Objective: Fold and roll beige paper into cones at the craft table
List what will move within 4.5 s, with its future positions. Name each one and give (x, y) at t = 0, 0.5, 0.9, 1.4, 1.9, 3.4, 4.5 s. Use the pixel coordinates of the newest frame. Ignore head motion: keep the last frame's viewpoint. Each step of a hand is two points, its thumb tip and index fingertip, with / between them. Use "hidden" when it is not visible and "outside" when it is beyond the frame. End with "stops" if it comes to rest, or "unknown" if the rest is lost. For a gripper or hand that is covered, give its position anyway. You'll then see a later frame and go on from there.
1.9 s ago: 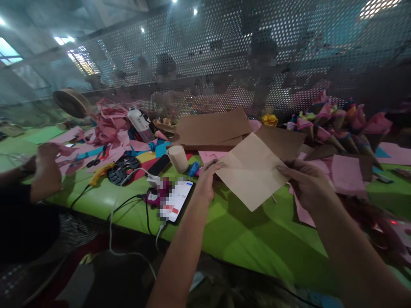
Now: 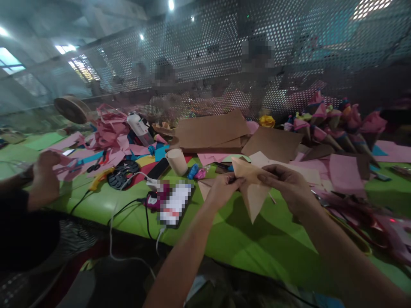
beige paper sheet: (252, 187) (255, 197) (259, 201) (266, 194) (274, 189) (256, 167) (261, 172)
left hand: (250, 177)/(245, 180) (251, 184)/(250, 189) (250, 191)/(253, 195) (254, 194)/(255, 198) (257, 194)/(257, 193) (244, 177)/(240, 180) (239, 179)/(241, 178)
right hand: (256, 176)/(260, 174) (252, 179)/(257, 182) (255, 176)/(265, 182) (268, 167)/(273, 172) (279, 162)/(286, 167) (265, 168)/(266, 168) (254, 177)/(253, 176)

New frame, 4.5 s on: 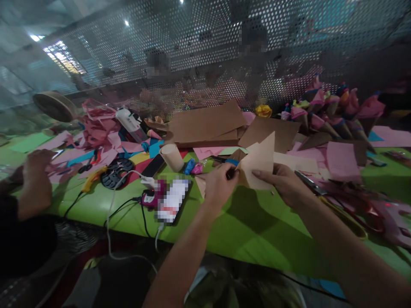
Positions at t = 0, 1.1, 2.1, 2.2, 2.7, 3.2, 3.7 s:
beige paper sheet: (259, 164) (254, 174) (256, 170) (256, 170) (255, 171) (249, 173) (250, 173)
left hand: (236, 173)/(238, 171) (237, 171)/(239, 170) (242, 177)/(243, 162) (243, 176)/(244, 163) (239, 178)/(243, 167) (243, 173)/(249, 166) (248, 175)/(252, 167)

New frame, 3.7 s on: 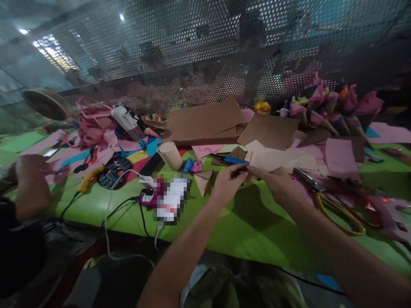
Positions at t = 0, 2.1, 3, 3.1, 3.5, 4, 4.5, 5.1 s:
beige paper sheet: (249, 170) (258, 161) (258, 171) (258, 172) (258, 173) (258, 170) (259, 172) (255, 176)
left hand: (247, 173)/(251, 165) (233, 173)/(237, 158) (230, 173)/(240, 156) (232, 173)/(242, 157) (233, 173)/(242, 158) (238, 171)/(240, 164) (235, 168)/(240, 166) (240, 170)/(244, 171)
right hand: (242, 168)/(253, 170) (269, 154)/(269, 154) (258, 162)/(256, 158) (256, 164)/(255, 163) (258, 163)/(261, 166) (261, 159)/(265, 163) (259, 161)/(262, 164) (254, 167)/(257, 168)

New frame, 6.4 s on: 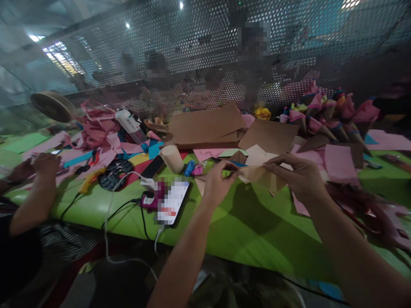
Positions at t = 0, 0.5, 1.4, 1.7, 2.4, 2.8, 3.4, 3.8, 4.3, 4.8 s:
beige paper sheet: (259, 175) (257, 175) (254, 180) (253, 181) (250, 172) (260, 180) (267, 187) (264, 187) (254, 175) (246, 175)
left hand: (241, 171)/(238, 170) (238, 171)/(237, 171) (243, 173)/(248, 173) (244, 175)/(247, 178) (232, 164)/(233, 170) (242, 170)/(240, 177) (249, 173)/(243, 181) (247, 173)/(244, 179) (234, 167)/(237, 166) (235, 168)/(240, 164)
right hand: (262, 165)/(265, 167) (263, 167)/(264, 168) (254, 173)/(253, 174) (251, 173)/(252, 173) (267, 172)/(258, 158) (261, 169)/(256, 168) (263, 172)/(257, 171) (263, 170)/(253, 171) (268, 166)/(253, 160) (248, 175)/(244, 167)

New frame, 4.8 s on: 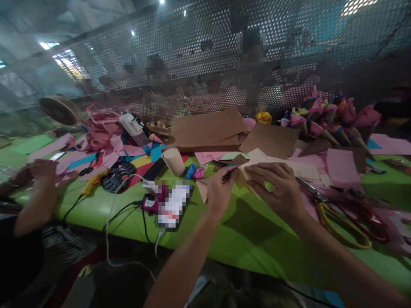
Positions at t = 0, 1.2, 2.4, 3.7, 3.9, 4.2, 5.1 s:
beige paper sheet: (247, 178) (250, 184) (239, 176) stops
left hand: (236, 171)/(241, 168) (245, 177)/(251, 173) (228, 164)/(226, 168) (227, 167)/(228, 169) (230, 167)/(230, 169) stops
right hand: (249, 179)/(245, 170) (252, 176)/(249, 178) (259, 169)/(257, 169) (253, 175)/(253, 177) (249, 176)/(251, 180) (251, 174)/(254, 178) (251, 174)/(253, 175)

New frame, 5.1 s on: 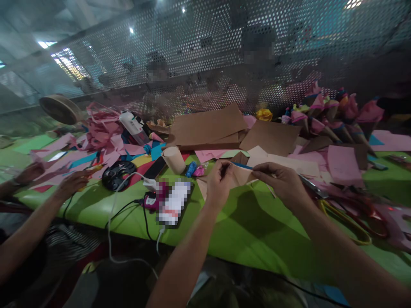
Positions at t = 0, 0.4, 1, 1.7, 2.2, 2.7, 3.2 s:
beige paper sheet: (238, 176) (237, 178) (238, 179) (239, 178) (244, 178) (252, 185) (257, 182)
left hand: (232, 164)/(232, 167) (239, 169)/(237, 171) (239, 169)/(237, 173) (239, 168)/(235, 172) (245, 176)/(238, 182) (245, 186)/(246, 187) (242, 170)/(242, 178)
right hand: (251, 171)/(253, 172) (251, 171)/(253, 175) (249, 171)/(254, 176) (249, 174)/(250, 173) (251, 171)/(253, 174) (248, 175)/(250, 175) (258, 168)/(262, 172)

